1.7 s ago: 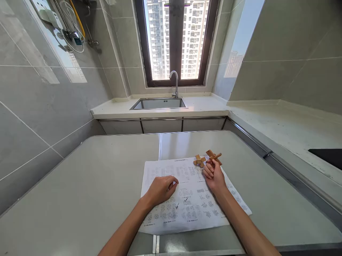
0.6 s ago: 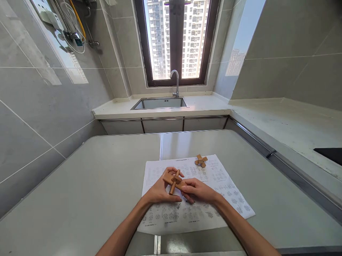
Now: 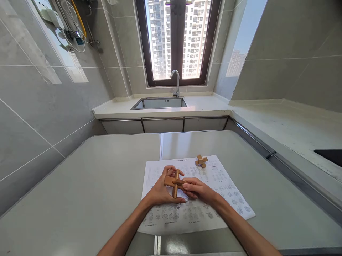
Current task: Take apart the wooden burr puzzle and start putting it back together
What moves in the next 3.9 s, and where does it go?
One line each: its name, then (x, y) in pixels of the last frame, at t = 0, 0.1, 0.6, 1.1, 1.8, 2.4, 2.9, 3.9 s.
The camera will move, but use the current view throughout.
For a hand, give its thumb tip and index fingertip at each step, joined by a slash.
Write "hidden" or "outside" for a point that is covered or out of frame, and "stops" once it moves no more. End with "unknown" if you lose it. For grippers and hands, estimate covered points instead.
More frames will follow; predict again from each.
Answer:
reddish notched wooden slat: (172, 182) (172, 182) (173, 177) (176, 178) (173, 176) (174, 177) (164, 167) (169, 171)
reddish C-shaped wooden slat: hidden hidden (168, 177) (171, 177) (169, 179) (181, 179) (176, 183) (175, 184)
reddish slotted wooden slat: (176, 183) (176, 184) (175, 178) (178, 177) (175, 178) (177, 178) (165, 169) (171, 180)
left hand: (185, 206)/(177, 172) (185, 205)/(177, 171) (179, 186)/(172, 167) (180, 193)/(175, 166) (176, 188)/(172, 164) (174, 183)/(176, 168) (170, 175)/(161, 158) (176, 184)/(170, 162)
right hand: (183, 186)/(189, 192) (183, 185)/(189, 192) (183, 180)/(183, 173) (185, 177)/(181, 176) (182, 181)/(179, 178) (175, 191)/(179, 166) (179, 192)/(175, 172) (181, 179)/(177, 180)

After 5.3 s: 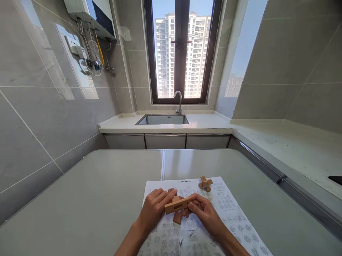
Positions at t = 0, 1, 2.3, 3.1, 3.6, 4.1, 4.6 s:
reddish notched wooden slat: (172, 193) (168, 193) (165, 197) (153, 195) (146, 194) stops
reddish C-shaped wooden slat: (179, 213) (179, 213) (169, 198) (153, 187) (151, 190) stops
reddish slotted wooden slat: (178, 205) (194, 209) hidden hidden (157, 186) stops
left hand: (173, 201)/(178, 192) (169, 192)/(166, 203) (174, 204)/(174, 188) (157, 183)/(158, 178) (180, 214)/(186, 215) (179, 216)/(185, 218) (179, 216)/(186, 217)
right hand: (188, 203)/(186, 205) (192, 193)/(189, 192) (187, 206)/(182, 202) (188, 206)/(182, 206) (186, 207)/(183, 211) (186, 206)/(183, 212) (191, 199)/(187, 197)

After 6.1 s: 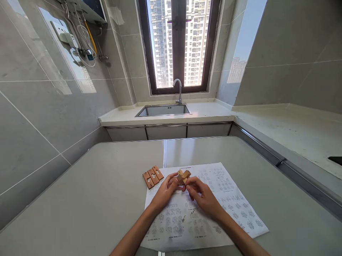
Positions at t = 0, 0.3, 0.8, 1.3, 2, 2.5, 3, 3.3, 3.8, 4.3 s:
tan C-shaped wooden puzzle block: (184, 176) (177, 180) (183, 188) (183, 189) (183, 187) (184, 187) (182, 185) stops
left hand: (178, 179)/(181, 175) (180, 185)/(183, 175) (188, 205)/(187, 179) (190, 209)/(187, 181) (191, 200)/(184, 181) (190, 196)/(189, 181) (188, 194)/(189, 181) (187, 194)/(189, 182) (186, 190)/(186, 182) (186, 191)/(187, 181)
right hand: (188, 186)/(186, 187) (183, 195)/(180, 192) (184, 196)/(182, 203) (183, 197)/(185, 202) (187, 194)/(189, 196) (190, 194)/(191, 192) (187, 185)/(184, 186) (187, 186)/(186, 188) (187, 189)/(183, 184) (187, 188)/(184, 182)

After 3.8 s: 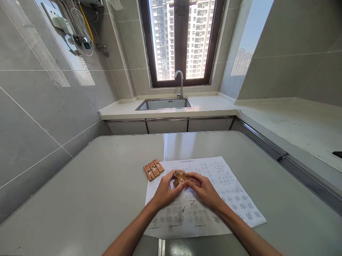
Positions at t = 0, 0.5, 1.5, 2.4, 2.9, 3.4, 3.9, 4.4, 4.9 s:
tan C-shaped wooden puzzle block: (180, 176) (181, 176) (180, 176) (180, 175) (183, 175) (186, 177) (189, 178) (191, 171) (193, 176)
tan notched wooden puzzle block: hidden hidden (178, 182) (186, 197) (186, 197) (186, 197) (186, 197) (186, 197) (186, 193)
tan notched wooden puzzle block: hidden hidden hidden (178, 183) (183, 182) (185, 185) (185, 186) (182, 180) (179, 192)
left hand: (186, 182)/(186, 175) (186, 183)/(187, 173) (188, 185)/(187, 174) (184, 176)/(190, 177) (190, 190)/(186, 170) (191, 195)/(187, 173) (191, 196)/(189, 173) (189, 192)/(184, 172) (185, 207)/(179, 185)
right hand: (187, 182)/(183, 176) (187, 181)/(184, 175) (187, 179)/(183, 174) (186, 180)/(184, 177) (190, 176)/(187, 179) (191, 175)/(198, 190) (193, 172)/(202, 188) (196, 169)/(201, 185) (192, 178)/(202, 185)

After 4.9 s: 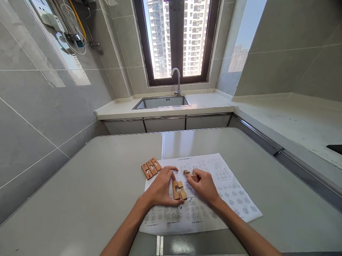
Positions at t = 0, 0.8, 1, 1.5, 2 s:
tan C-shaped wooden puzzle block: (190, 174) (185, 176) (183, 176) (179, 175) (176, 175)
tan notched wooden puzzle block: (182, 191) (180, 182) (178, 179) (176, 180) (173, 177)
tan notched wooden puzzle block: (176, 190) (177, 184) (175, 181) (172, 183) (169, 179)
left hand: (182, 204)/(176, 183) (185, 191)/(181, 178) (181, 186)/(179, 174) (183, 186)/(182, 172) (179, 180)/(176, 169)
right hand: (189, 176)/(199, 182) (186, 180)/(193, 186) (184, 180)/(190, 185) (183, 181)/(181, 182) (184, 180)/(182, 177)

